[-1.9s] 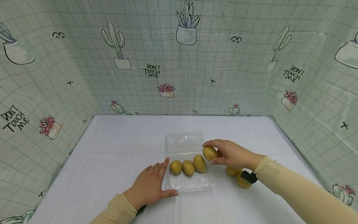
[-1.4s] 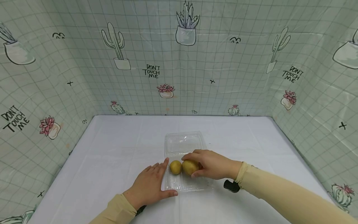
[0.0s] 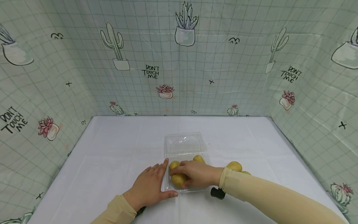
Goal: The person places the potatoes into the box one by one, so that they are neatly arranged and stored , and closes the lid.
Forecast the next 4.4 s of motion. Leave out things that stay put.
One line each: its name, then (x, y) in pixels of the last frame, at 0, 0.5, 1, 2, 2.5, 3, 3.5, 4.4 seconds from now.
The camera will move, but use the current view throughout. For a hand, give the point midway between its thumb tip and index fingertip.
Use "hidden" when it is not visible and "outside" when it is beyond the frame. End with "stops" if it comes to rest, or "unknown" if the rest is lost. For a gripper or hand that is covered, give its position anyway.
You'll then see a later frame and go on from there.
right hand: (178, 180) (178, 180) (179, 179) (188, 169) (210, 152) (225, 157) (227, 162) (227, 164)

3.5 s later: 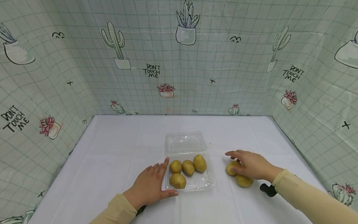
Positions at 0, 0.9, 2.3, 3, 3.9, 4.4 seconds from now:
yellow potato: (233, 169) (231, 166) (228, 165) (228, 165) (226, 158) (219, 156)
right hand: (228, 161) (228, 163) (226, 165) (225, 165) (224, 157) (216, 156)

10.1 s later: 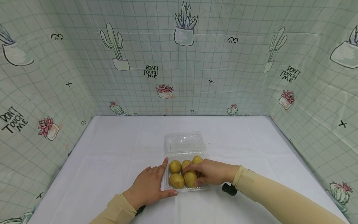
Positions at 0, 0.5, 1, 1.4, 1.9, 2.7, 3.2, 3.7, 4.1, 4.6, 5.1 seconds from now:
right hand: (190, 178) (190, 178) (190, 178) (192, 175) (202, 166) (231, 161) (237, 168) (237, 174) (236, 175) (234, 177) (231, 170)

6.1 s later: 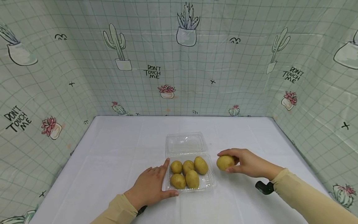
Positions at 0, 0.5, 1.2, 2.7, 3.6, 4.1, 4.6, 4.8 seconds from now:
yellow potato: (225, 163) (219, 164) (213, 165) (208, 171) (207, 176) stops
right hand: (222, 162) (217, 163) (211, 165) (206, 170) (205, 176) stops

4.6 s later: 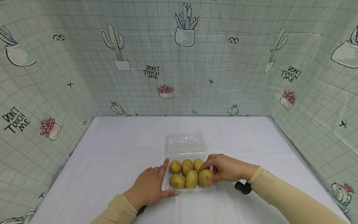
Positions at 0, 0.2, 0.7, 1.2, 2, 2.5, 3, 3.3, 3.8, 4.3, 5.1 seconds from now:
left hand: (174, 174) (174, 174) (174, 174) (174, 174) (174, 173) (174, 173) (174, 173) (174, 173) (174, 163) (175, 154) (170, 148)
right hand: (205, 177) (205, 177) (205, 177) (204, 177) (204, 178) (204, 177) (205, 175) (205, 170) (206, 151) (205, 149) (208, 143)

